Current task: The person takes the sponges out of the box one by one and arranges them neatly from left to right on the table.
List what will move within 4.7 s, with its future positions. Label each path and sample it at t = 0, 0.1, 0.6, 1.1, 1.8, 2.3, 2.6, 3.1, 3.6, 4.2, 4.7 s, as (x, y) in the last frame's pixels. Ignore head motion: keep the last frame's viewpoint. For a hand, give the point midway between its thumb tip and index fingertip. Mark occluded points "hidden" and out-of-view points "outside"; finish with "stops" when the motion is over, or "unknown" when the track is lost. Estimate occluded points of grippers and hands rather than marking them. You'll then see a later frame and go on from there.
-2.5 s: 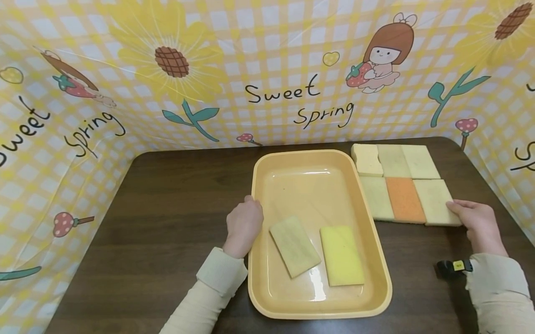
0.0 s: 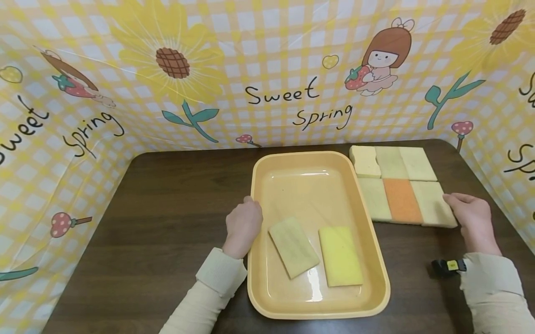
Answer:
right hand: (437, 194) (436, 191) (416, 175) (380, 172) (333, 179) (307, 195) (296, 204) (288, 213) (286, 225) (290, 233) (293, 236)

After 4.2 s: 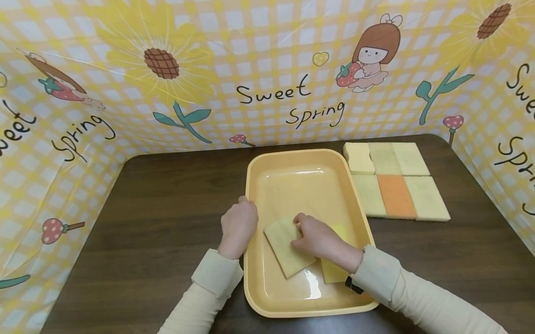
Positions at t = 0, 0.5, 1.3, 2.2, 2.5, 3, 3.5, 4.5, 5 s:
pale yellow-green sponge: (289, 247) (290, 247) (290, 247) (288, 246) (288, 245) (290, 245) (294, 239) (311, 223) (329, 215)
right hand: (285, 232) (288, 235) (290, 233) (286, 231) (286, 231) (284, 230) (288, 223) (306, 209) (325, 201)

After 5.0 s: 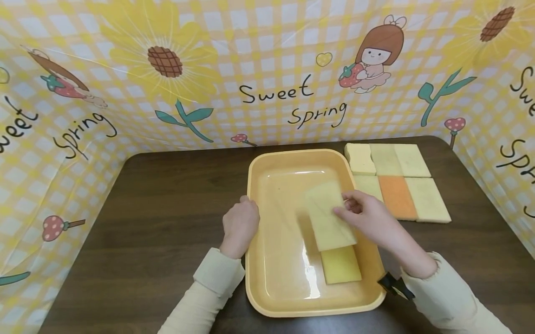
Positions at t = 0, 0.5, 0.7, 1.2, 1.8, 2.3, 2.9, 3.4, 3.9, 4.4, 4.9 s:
pale yellow-green sponge: (330, 216) (366, 213) (385, 213) (386, 228) (387, 243) (383, 245) stops
right hand: (326, 201) (368, 197) (388, 201) unknown

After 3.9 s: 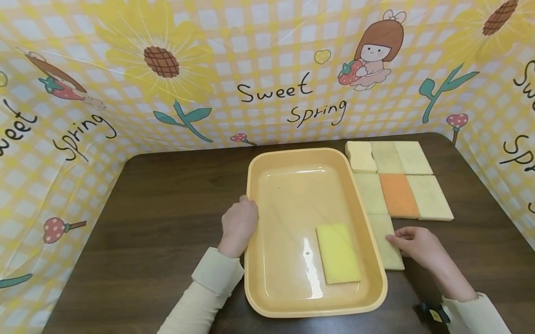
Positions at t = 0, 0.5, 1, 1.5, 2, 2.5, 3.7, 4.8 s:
right hand: (380, 235) (380, 234) (387, 229) (381, 223) (361, 227) (342, 224) (328, 243) (328, 240)

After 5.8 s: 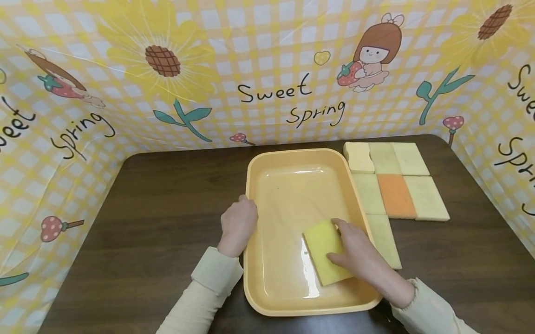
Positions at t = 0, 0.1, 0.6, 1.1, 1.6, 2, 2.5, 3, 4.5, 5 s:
bright yellow sponge: (329, 251) (329, 251) (329, 251) (333, 239) (352, 225) (372, 222) (402, 225) (420, 236) (416, 242) (415, 244)
right hand: (322, 236) (321, 236) (320, 232) (328, 223) (349, 213) (371, 210) (401, 216) (420, 225) (416, 231) (416, 232)

